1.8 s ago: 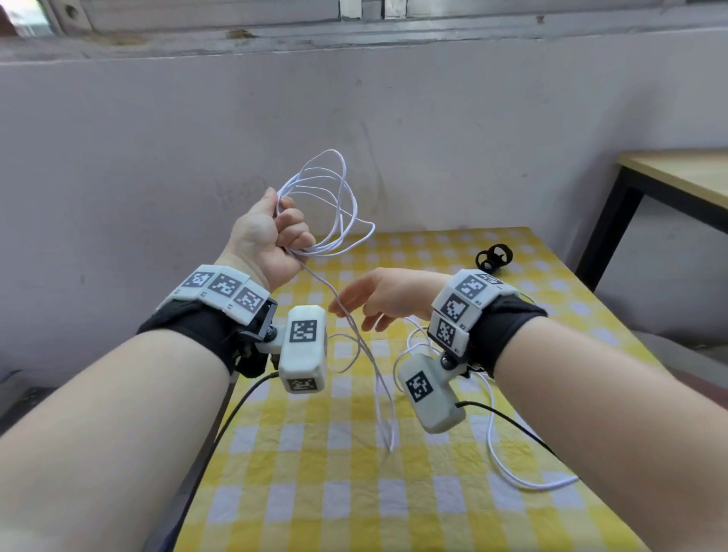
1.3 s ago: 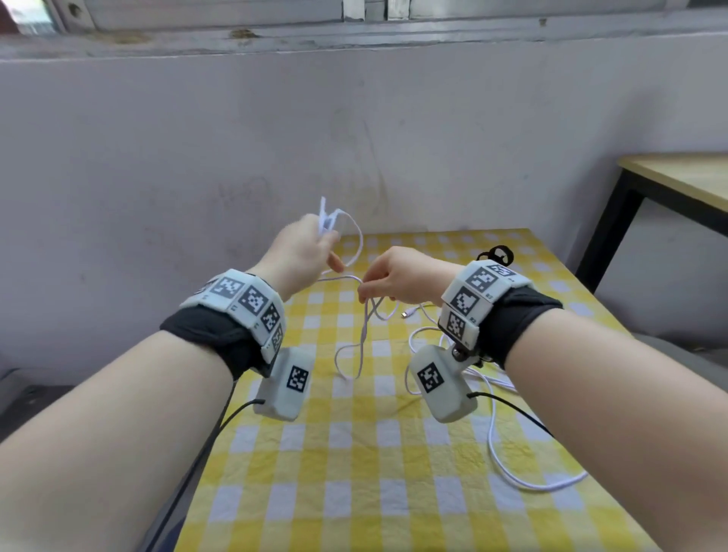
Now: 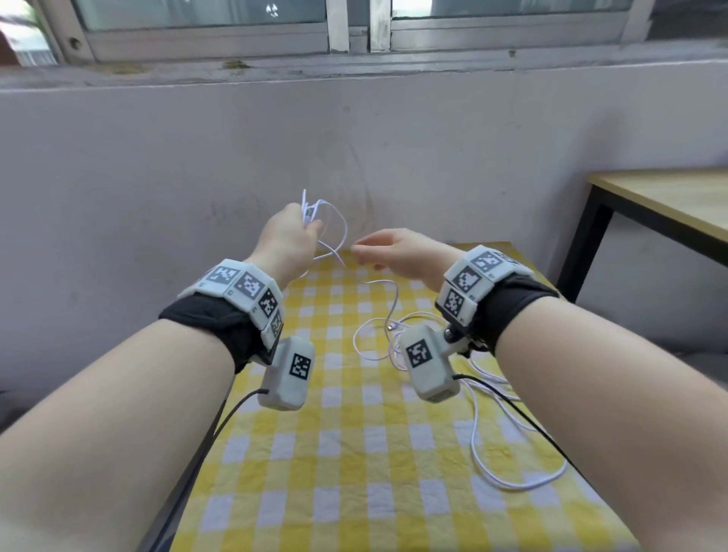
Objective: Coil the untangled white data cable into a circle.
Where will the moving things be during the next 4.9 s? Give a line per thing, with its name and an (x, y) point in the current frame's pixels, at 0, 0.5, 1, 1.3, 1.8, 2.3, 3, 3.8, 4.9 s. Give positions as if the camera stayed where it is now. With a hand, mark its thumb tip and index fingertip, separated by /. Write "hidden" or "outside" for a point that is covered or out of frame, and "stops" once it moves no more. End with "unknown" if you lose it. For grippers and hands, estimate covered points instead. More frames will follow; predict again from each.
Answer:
white data cable: (325, 233) (295, 235) (328, 246) (288, 238) (343, 232) (330, 247) (318, 288) (339, 268) (363, 280)
left hand: (314, 217)/(309, 227) (273, 221)/(264, 225) (233, 227)/(221, 228) (271, 215)/(265, 223) (335, 200)/(342, 215) (290, 217)/(290, 232) (297, 256)/(294, 269) (316, 243)/(320, 256) (339, 237)/(353, 265)
right hand: (351, 252)/(352, 257) (420, 216)/(453, 239) (467, 207)/(516, 234) (436, 233)/(456, 244) (366, 227)/(359, 241) (404, 263)/(422, 280) (422, 258)/(416, 262) (338, 257)/(348, 292) (379, 241)/(391, 240)

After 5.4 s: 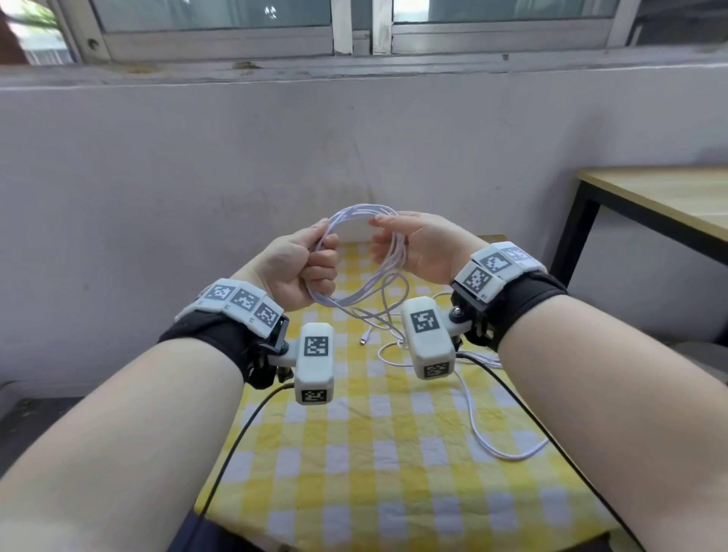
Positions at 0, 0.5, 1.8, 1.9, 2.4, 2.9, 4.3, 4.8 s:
white data cable: (357, 257) (339, 239) (252, 259) (255, 260) (305, 238) (317, 240) (285, 275) (337, 286)
left hand: (328, 219)/(327, 242) (295, 210)/(300, 233) (198, 235)/(213, 256) (203, 235)/(219, 254) (257, 212)/(271, 231) (269, 217)/(278, 235) (248, 243)/(254, 263) (325, 253)/(324, 269)
right hand: (373, 220)/(368, 226) (390, 287)/(380, 292) (476, 247)/(475, 244) (473, 246)/(470, 248) (328, 305)/(321, 311) (344, 316)/(359, 341) (415, 279)/(430, 293) (383, 260)/(372, 262)

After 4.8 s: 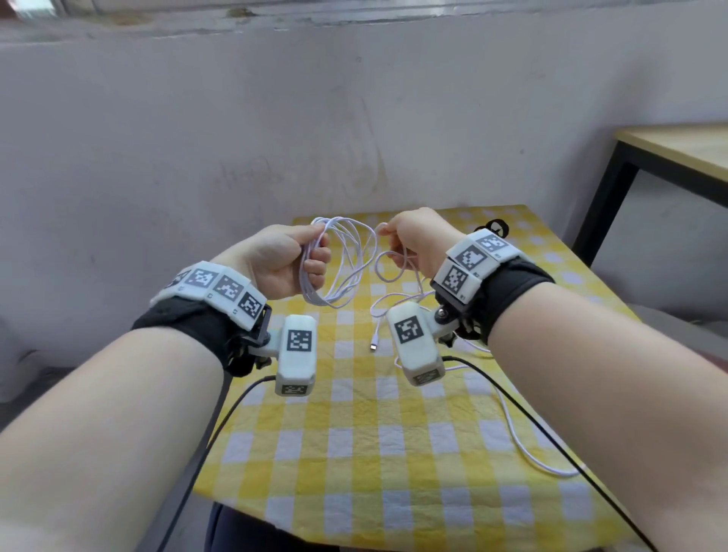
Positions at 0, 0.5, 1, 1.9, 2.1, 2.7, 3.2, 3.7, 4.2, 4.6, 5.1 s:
white data cable: (340, 261) (343, 272) (324, 244) (358, 258) (360, 259) (336, 222) (318, 246) (267, 262) (346, 263) (304, 222) (278, 197)
left hand: (326, 224)/(325, 241) (345, 233)/(351, 244) (306, 220)/(306, 230) (328, 217)/(329, 238) (324, 213)/(330, 243) (288, 190)/(299, 214) (286, 206)/(291, 224) (247, 232)/(245, 245) (359, 235)/(360, 250) (331, 213)/(304, 223) (304, 202)/(280, 212)
right hand: (391, 231)/(379, 234) (344, 254)/(334, 233) (360, 273)/(369, 258) (358, 229)/(363, 248) (376, 205)/(385, 229) (338, 272)/(334, 280) (367, 263)/(392, 281) (423, 246)/(457, 260) (346, 257)/(347, 270) (447, 229)/(450, 232) (530, 173)/(517, 172)

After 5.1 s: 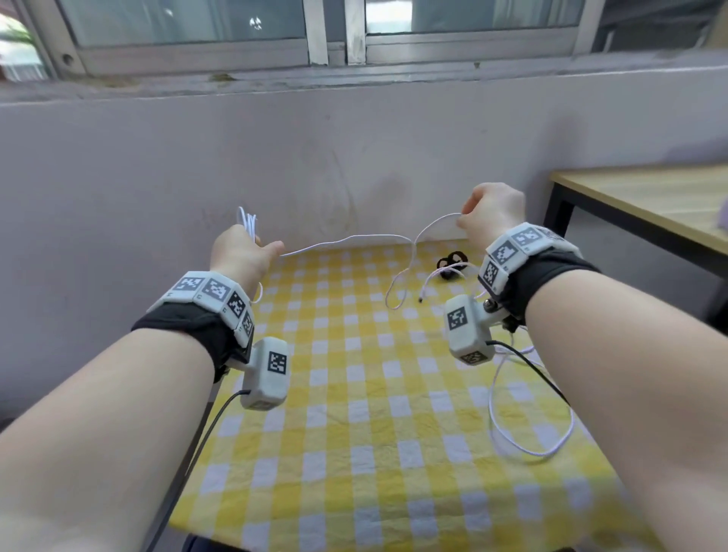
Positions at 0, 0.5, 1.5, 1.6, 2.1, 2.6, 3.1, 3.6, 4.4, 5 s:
white data cable: (255, 239) (296, 242) (302, 253) (285, 258) (271, 265) (308, 284) (320, 273) (332, 277) (329, 261) (333, 284)
left hand: (278, 242)/(256, 252) (317, 225)/(294, 234) (277, 218)/(278, 241) (263, 223)/(264, 245) (242, 234)/(241, 255) (297, 248)/(301, 267) (296, 252)/(300, 265) (301, 261)/(306, 272) (296, 246)/(306, 260) (310, 259)/(314, 275)
right hand: (471, 213)/(461, 213) (361, 241)/(356, 255) (322, 259)/(332, 283) (333, 257)/(339, 273) (389, 275)/(400, 288) (332, 257)/(319, 252) (324, 272)/(344, 261) (349, 258)/(341, 261) (352, 255)/(348, 259) (347, 262)/(342, 267)

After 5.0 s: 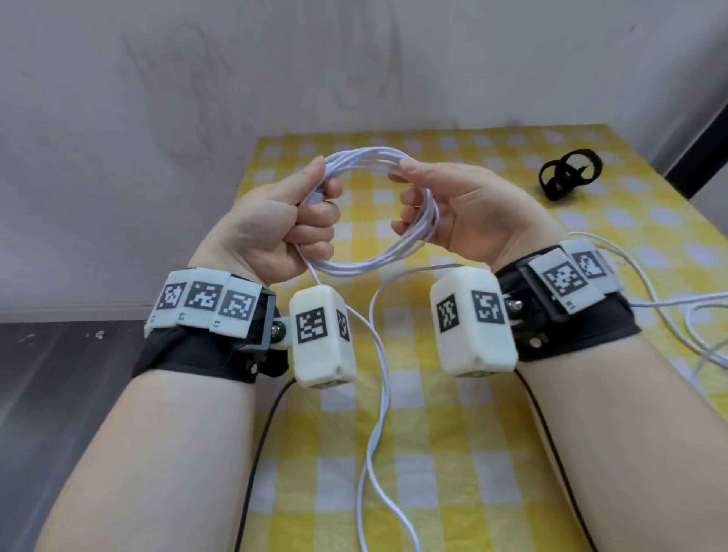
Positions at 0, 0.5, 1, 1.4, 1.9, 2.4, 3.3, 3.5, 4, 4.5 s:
white data cable: (367, 212) (388, 198) (380, 223) (383, 249) (400, 202) (391, 240) (406, 210) (398, 205) (322, 151) (287, 144)
left hand: (322, 156)/(331, 191) (338, 156)/(380, 176) (336, 163)/(340, 189) (353, 168)/(362, 199) (370, 197)/(373, 213) (369, 200)/(375, 221) (375, 185)/(395, 186) (372, 177)/(390, 195) (277, 146)/(280, 152) (251, 142)/(246, 153)
right hand: (400, 166)/(387, 177) (427, 124)/(446, 166) (397, 166)/(384, 179) (381, 161)/(384, 196) (439, 124)/(427, 152) (391, 172)/(385, 198) (423, 128)/(437, 157) (418, 124)/(428, 156) (384, 199)/(378, 215) (386, 226)/(373, 230)

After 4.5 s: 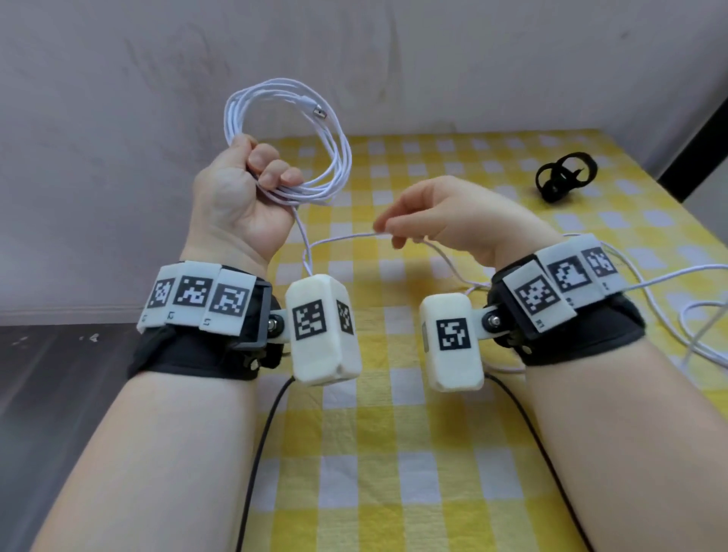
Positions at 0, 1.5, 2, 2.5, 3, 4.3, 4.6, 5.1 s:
white data cable: (289, 142) (323, 102) (294, 135) (284, 112) (248, 133) (235, 179) (256, 190) (318, 214)
left hand: (253, 141)/(248, 151) (291, 133)/(248, 132) (276, 181)/(227, 174) (256, 161)/(213, 135) (207, 141)/(168, 136) (185, 161)/(161, 169) (199, 151)/(194, 165) (281, 169)/(281, 187)
right hand: (385, 225)/(373, 228) (320, 254)/(310, 263) (329, 334)/(323, 315) (398, 201)/(428, 215) (491, 221)/(524, 227) (460, 216)/(445, 220) (452, 214)/(454, 233) (399, 173)/(376, 154)

